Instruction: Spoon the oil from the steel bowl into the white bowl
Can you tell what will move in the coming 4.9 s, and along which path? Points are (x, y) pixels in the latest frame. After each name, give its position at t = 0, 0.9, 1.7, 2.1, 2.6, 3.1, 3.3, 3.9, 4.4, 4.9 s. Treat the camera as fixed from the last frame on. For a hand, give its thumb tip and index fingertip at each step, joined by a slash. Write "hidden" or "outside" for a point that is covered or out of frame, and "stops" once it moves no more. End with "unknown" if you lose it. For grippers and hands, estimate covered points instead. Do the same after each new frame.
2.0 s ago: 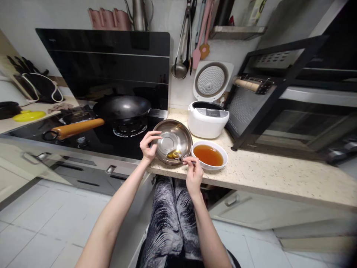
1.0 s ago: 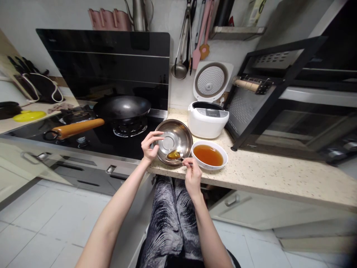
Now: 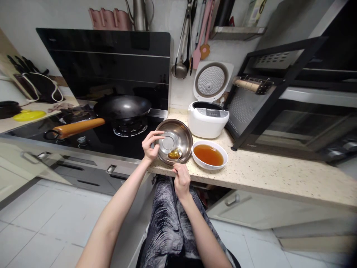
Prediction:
small metal spoon: (178, 159) (176, 158) (182, 155) (189, 152) (203, 153) (204, 152) (203, 152) (207, 153) (184, 156) (181, 157)
right hand: (176, 169)/(170, 170) (184, 168)/(180, 168) (188, 166)/(183, 166) (196, 164)/(191, 163) (208, 164)/(204, 162) (203, 166)/(198, 163) (202, 167)/(195, 163) (204, 167)/(200, 164) (188, 167)/(183, 167) (180, 166)/(174, 165)

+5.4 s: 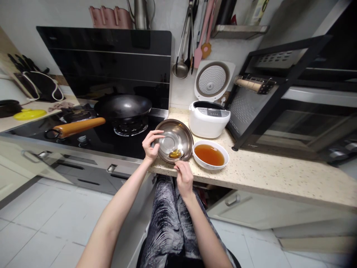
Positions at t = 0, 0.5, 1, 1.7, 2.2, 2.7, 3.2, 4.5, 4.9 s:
small metal spoon: (180, 157) (178, 159) (176, 160) (179, 156) (194, 152) (204, 155) (205, 153) (181, 157) (180, 158)
right hand: (178, 167)/(172, 166) (178, 169)/(172, 169) (181, 169)/(175, 170) (184, 168)/(180, 168) (203, 165)/(199, 164) (210, 166)/(206, 165) (204, 169)/(198, 164) (180, 165)/(174, 165) (178, 168)/(172, 168)

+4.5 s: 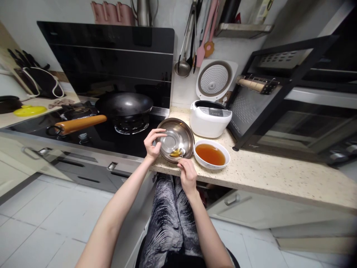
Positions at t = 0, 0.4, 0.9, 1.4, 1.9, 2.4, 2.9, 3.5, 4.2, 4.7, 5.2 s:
small metal spoon: (182, 156) (181, 157) (179, 158) (178, 157) (185, 154) (201, 151) (206, 152) (209, 152) (183, 156) stops
right hand: (181, 164)/(176, 164) (179, 167)/(173, 166) (180, 168)/(175, 169) (183, 168)/(179, 169) (194, 166)/(189, 166) (211, 165)/(206, 164) (204, 168)/(201, 164) (207, 169)/(204, 166) (184, 165)/(180, 165) (181, 165)/(176, 165) (178, 167)/(173, 165)

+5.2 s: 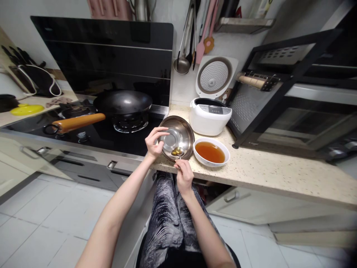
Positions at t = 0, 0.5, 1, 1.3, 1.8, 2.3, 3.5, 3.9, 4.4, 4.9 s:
small metal spoon: (180, 156) (179, 156) (179, 156) (180, 154) (185, 152) (203, 149) (207, 150) (194, 153) (182, 155) (181, 155)
right hand: (178, 165)/(172, 163) (178, 165)/(172, 162) (181, 165)/(177, 165) (184, 165)/(179, 165) (189, 164)/(184, 164) (210, 163)/(205, 162) (204, 165)/(200, 162) (199, 169)/(194, 168) (181, 165)/(175, 163) (180, 164)/(175, 164)

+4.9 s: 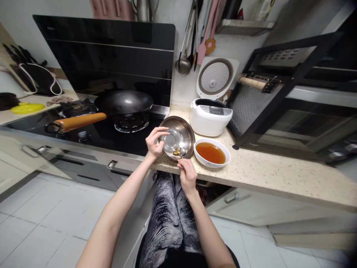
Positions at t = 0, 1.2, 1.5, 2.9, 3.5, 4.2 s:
small metal spoon: (182, 156) (180, 156) (182, 154) (211, 148) (189, 154) (183, 155)
right hand: (181, 164)/(175, 164) (185, 167)/(180, 167) (189, 166)/(184, 166) (209, 167)/(203, 164) (195, 169)/(189, 167) (186, 163)/(181, 164)

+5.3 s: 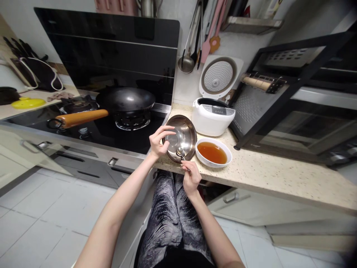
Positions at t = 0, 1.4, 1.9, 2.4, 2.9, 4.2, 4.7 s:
small metal spoon: (182, 157) (209, 150) (211, 150) (191, 154) (186, 154) (183, 156) (188, 153)
right hand: (185, 166)/(180, 166) (212, 165)/(208, 162) (210, 167)/(204, 165) (196, 168)/(192, 168) (189, 164)/(184, 163) (188, 165)/(183, 165) (193, 163)/(188, 162)

